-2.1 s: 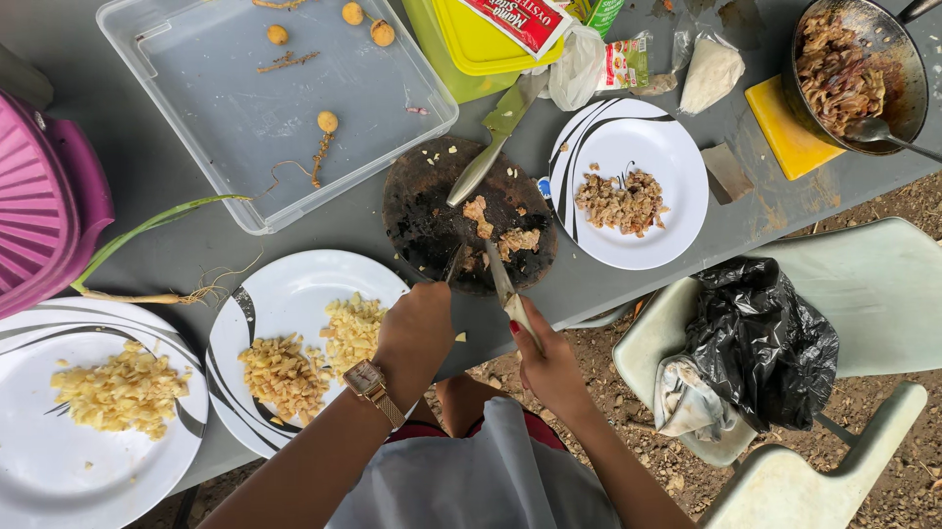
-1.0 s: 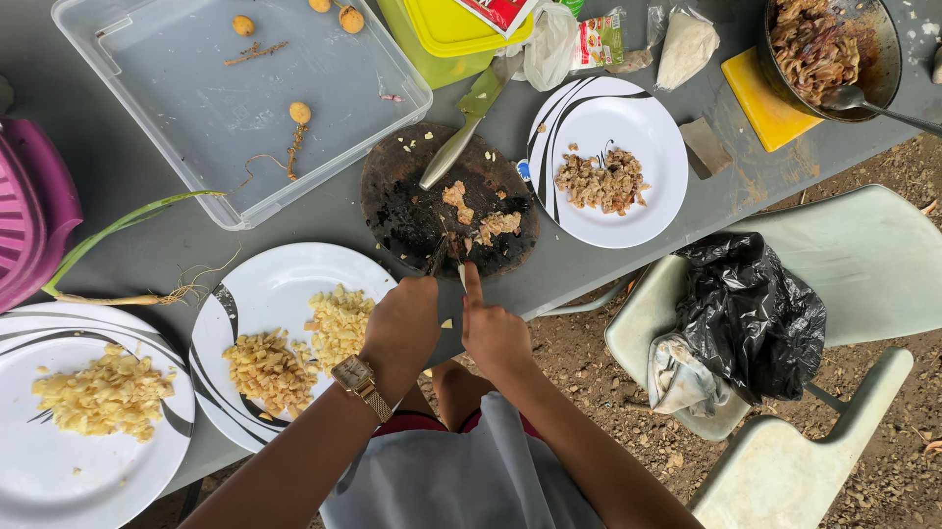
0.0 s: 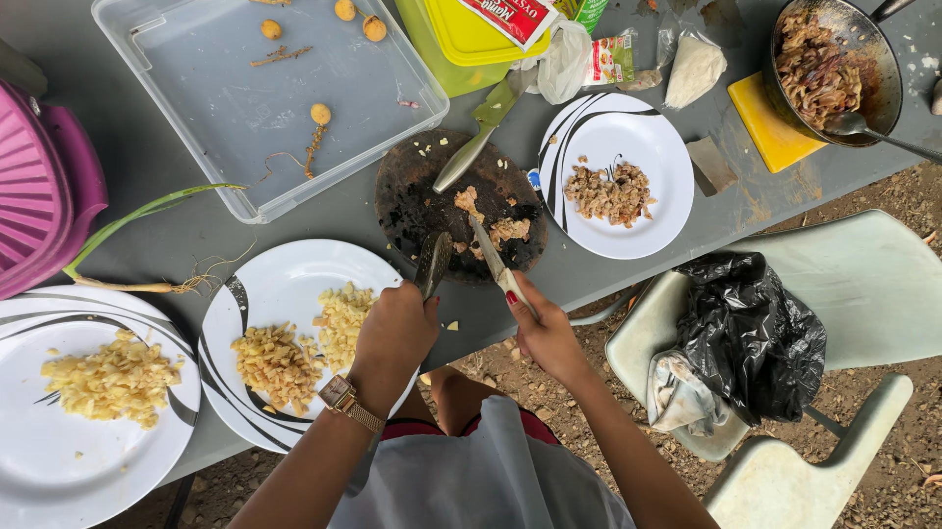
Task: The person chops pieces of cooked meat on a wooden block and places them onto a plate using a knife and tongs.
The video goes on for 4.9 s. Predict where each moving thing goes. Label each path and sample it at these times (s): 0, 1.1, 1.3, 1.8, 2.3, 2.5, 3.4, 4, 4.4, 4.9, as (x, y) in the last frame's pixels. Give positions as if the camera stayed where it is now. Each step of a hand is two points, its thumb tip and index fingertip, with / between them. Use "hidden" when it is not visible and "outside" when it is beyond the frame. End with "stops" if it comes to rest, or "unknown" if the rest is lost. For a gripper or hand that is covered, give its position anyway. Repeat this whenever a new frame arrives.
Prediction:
small knife with cream handle: (499, 272) (510, 255) (517, 219) (522, 260) (527, 285) (530, 274) (514, 281) (522, 281) (517, 269) (514, 270)
metal tongs: (405, 335) (394, 323) (388, 322) (382, 323) (390, 326) (395, 332) (403, 324) (393, 323) (408, 308) (405, 325)
small batch of chopped meat: (468, 248) (468, 248) (468, 248) (468, 248) (468, 248) (468, 248) (457, 247) (453, 242) (475, 226) (470, 236)
left hand: (435, 300)/(413, 312) (425, 305)/(391, 302) (417, 309)/(381, 305) (413, 311)/(375, 306) (423, 318)/(384, 301) (430, 333)/(398, 305) (426, 311)/(413, 300) (423, 298)/(420, 306) (441, 290)/(433, 290) (434, 314)/(426, 303)
right hand: (511, 300)/(513, 272) (520, 290)/(522, 252) (530, 247)/(534, 215) (544, 286)/(543, 255) (544, 318)/(541, 284) (544, 297)/(546, 276) (536, 302)/(533, 285) (538, 300)/(538, 284) (534, 287)/(534, 271) (539, 285)/(529, 267)

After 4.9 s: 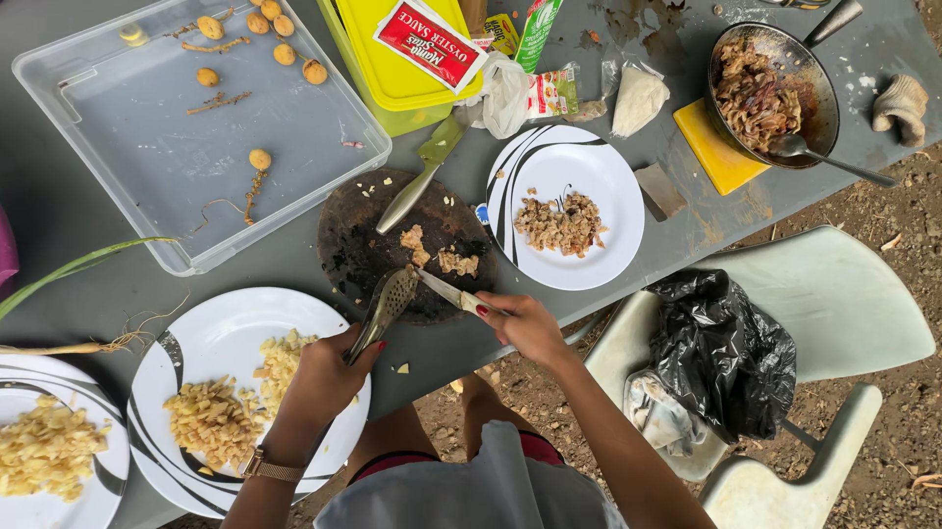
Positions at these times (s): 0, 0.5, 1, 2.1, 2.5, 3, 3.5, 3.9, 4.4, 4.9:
small knife with cream handle: (462, 298) (537, 290) (617, 270) (490, 258) (452, 289) (433, 301) (431, 301) (424, 292) (426, 276) (421, 285)
metal tongs: (347, 360) (426, 349) (523, 320) (383, 369) (330, 372) (322, 372) (323, 342) (322, 350) (322, 352) (351, 338)
small batch of chopped meat: (414, 267) (490, 265) (568, 220) (550, 222) hidden hidden hidden hidden hidden hidden
chunk of cooked meat: (414, 242) (414, 242) (414, 242) (414, 242) (405, 284) (410, 274) (415, 276) (412, 271) (408, 264) (405, 264)
left hand: (377, 348)/(371, 336) (458, 331)/(451, 318) (553, 266)/(552, 303) (410, 362)/(382, 369) (363, 357)/(324, 350) (360, 333)/(353, 334) (363, 322)/(367, 316) (362, 325)/(370, 322) (363, 327)/(370, 326) (372, 337)/(378, 333)
right hand: (486, 312)/(478, 294) (566, 309)/(553, 289) (636, 300)/(634, 276) (512, 287)/(505, 258) (477, 315)/(468, 285) (443, 333)/(446, 296) (439, 337)/(444, 300) (438, 343)/(436, 290) (437, 314)/(438, 275) (434, 315)/(437, 280)

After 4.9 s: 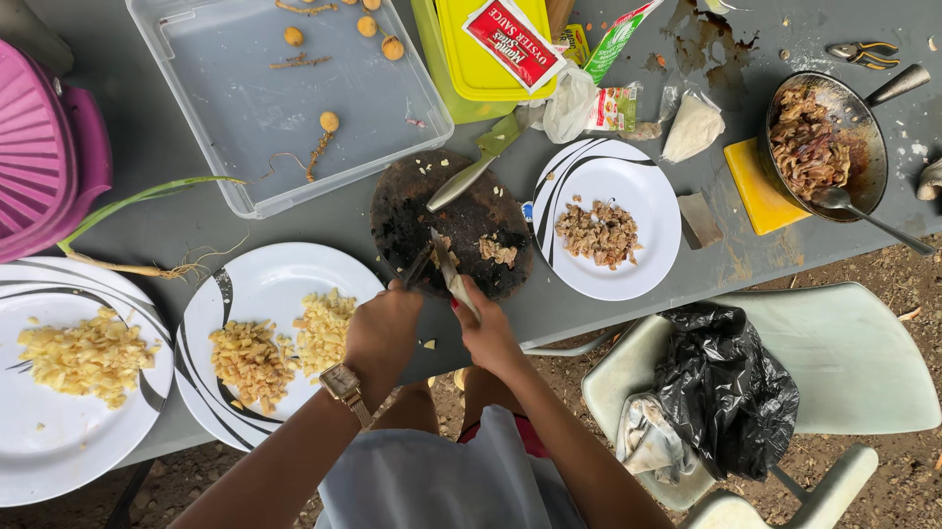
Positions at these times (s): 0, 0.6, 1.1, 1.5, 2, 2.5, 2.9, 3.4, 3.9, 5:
small knife with cream handle: (452, 276) (497, 300) (482, 293) (483, 295) (486, 302) (478, 293) (476, 286) (504, 303) (489, 311) (479, 304)
metal tongs: (380, 316) (391, 340) (404, 332) (389, 344) (352, 357) (363, 325) (372, 282) (360, 316) (365, 344) (369, 332)
chunk of cooked meat: (442, 253) (450, 259) (443, 262) (456, 247) (456, 247) (456, 239) (458, 231) (462, 248) (456, 245) (465, 253)
left hand: (400, 318)/(406, 316) (413, 331)/(388, 307) (422, 332)/(421, 322) (438, 304)/(406, 321) (411, 335)/(388, 310) (420, 302)/(423, 301) (431, 271)/(435, 270) (423, 286)/(426, 284) (432, 325)/(424, 310) (428, 307)/(431, 304)
right hand: (460, 307)/(468, 273) (500, 331)/(505, 287) (490, 330)/(487, 288) (490, 333)/(489, 291) (493, 331)/(493, 289) (489, 330)/(488, 291) (485, 320)/(487, 283) (511, 340)/(512, 298) (499, 341)/(496, 299) (495, 353)/(489, 311)

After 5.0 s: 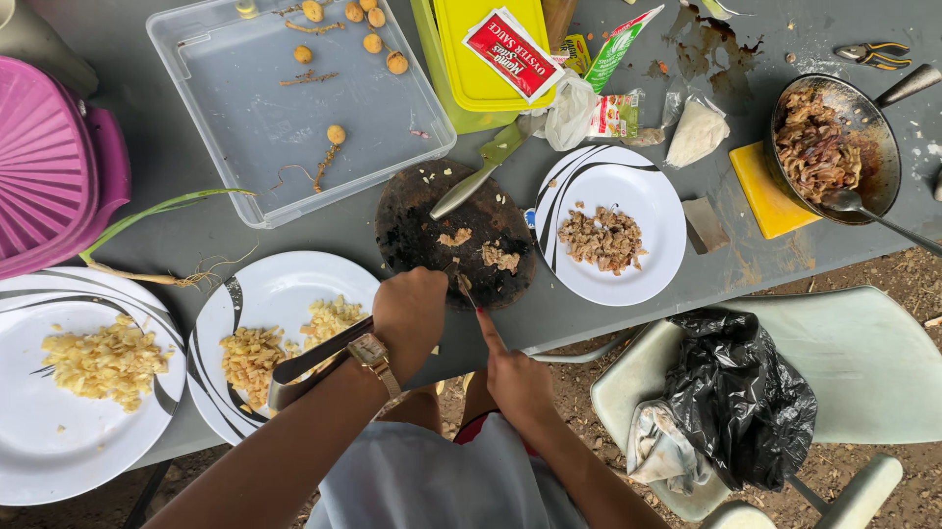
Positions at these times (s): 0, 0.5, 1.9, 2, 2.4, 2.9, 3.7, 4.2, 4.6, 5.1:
small knife with cream handle: (475, 306) (484, 301) (477, 291) (477, 293) (470, 284) (470, 292) (483, 275) (476, 279) (488, 293) (486, 278)
metal tongs: (365, 335) (380, 338) (349, 329) (350, 326) (353, 337) (366, 338) (366, 328) (373, 315) (373, 317) (392, 315)
left hand: (423, 310)/(426, 307) (433, 316)/(428, 304) (407, 297)/(390, 295) (404, 297)/(393, 289) (409, 303)/(395, 295) (416, 307)/(408, 301) (412, 288)/(402, 292) (426, 287)/(421, 280) (422, 289)/(420, 280) (438, 288)/(434, 282)
right hand: (492, 355)/(485, 313) (483, 328)/(488, 284) (484, 327)/(480, 286) (487, 326)/(482, 283) (481, 319)/(475, 279) (482, 325)/(476, 287) (488, 308)/(486, 268) (486, 322)/(482, 283) (496, 321)/(497, 275) (490, 301)/(490, 259)

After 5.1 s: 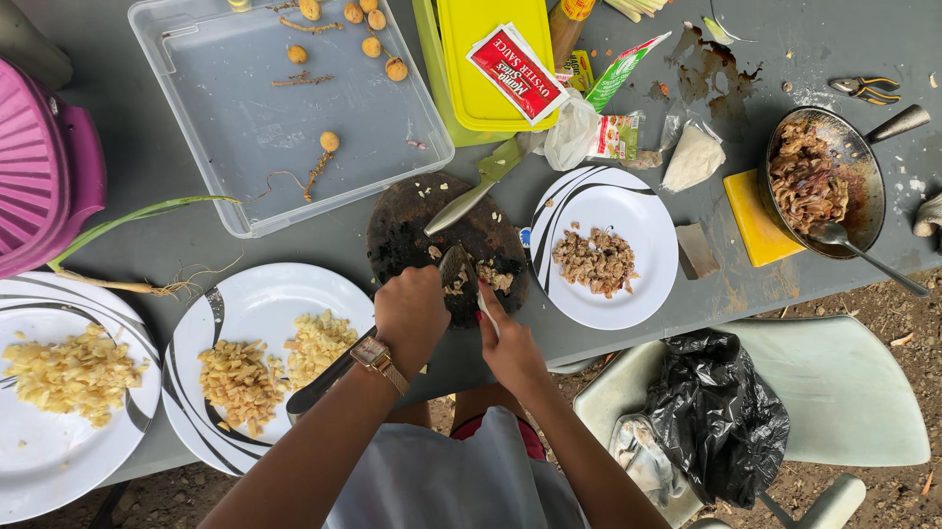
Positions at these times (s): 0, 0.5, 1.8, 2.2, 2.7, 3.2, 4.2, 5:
small knife with cream handle: (480, 295) (474, 279) (469, 297) (464, 305) (487, 328) (501, 319) (493, 300) (485, 309)
metal tongs: (383, 332) (384, 329) (367, 332) (367, 335) (374, 321) (363, 334) (369, 348) (375, 349)
chunk of cooked meat: (456, 276) (458, 269) (449, 279) (454, 281) (457, 287) (457, 287) (457, 287) (468, 292)
left hand: (431, 305)/(427, 299) (429, 305)/(431, 302) (417, 307)/(414, 300) (413, 308)/(408, 301) (422, 294)/(420, 291) (422, 313)/(419, 306) (427, 319)/(430, 317) (425, 315)/(425, 313)
right hand: (483, 319)/(485, 277) (477, 317)/(486, 275) (471, 325)/(472, 281) (465, 352)/(468, 303) (492, 366)/(493, 320) (503, 352)/(509, 306) (500, 334)/(501, 292) (492, 337)/(490, 301)

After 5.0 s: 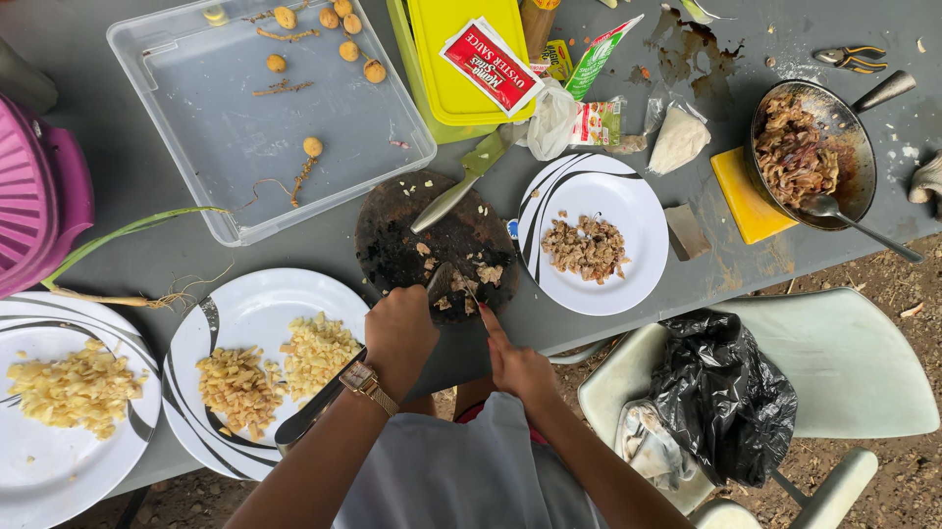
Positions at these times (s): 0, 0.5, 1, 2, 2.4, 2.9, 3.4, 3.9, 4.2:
small knife with cream handle: (478, 304) (470, 294) (460, 280) (468, 293) (481, 298) (465, 322) (489, 334) (469, 318) (495, 298)
metal tongs: (371, 350) (368, 352) (376, 351) (387, 341) (366, 348) (346, 324) (335, 360) (344, 354) (346, 360)
left hand: (419, 313)/(419, 312) (419, 311)/(413, 312) (421, 313)/(415, 312) (425, 304)/(421, 300) (408, 302)/(394, 313) (390, 280)/(382, 281) (386, 314)/(378, 309) (394, 322)/(389, 314) (393, 320)/(387, 314)
right hand: (487, 332)/(482, 296) (479, 327)/(477, 285) (468, 324)/(471, 282) (478, 346)/(476, 293) (486, 335)/(486, 288) (469, 351)/(469, 305) (490, 372)/(493, 326) (476, 354)/(477, 311) (496, 336)/(503, 292)

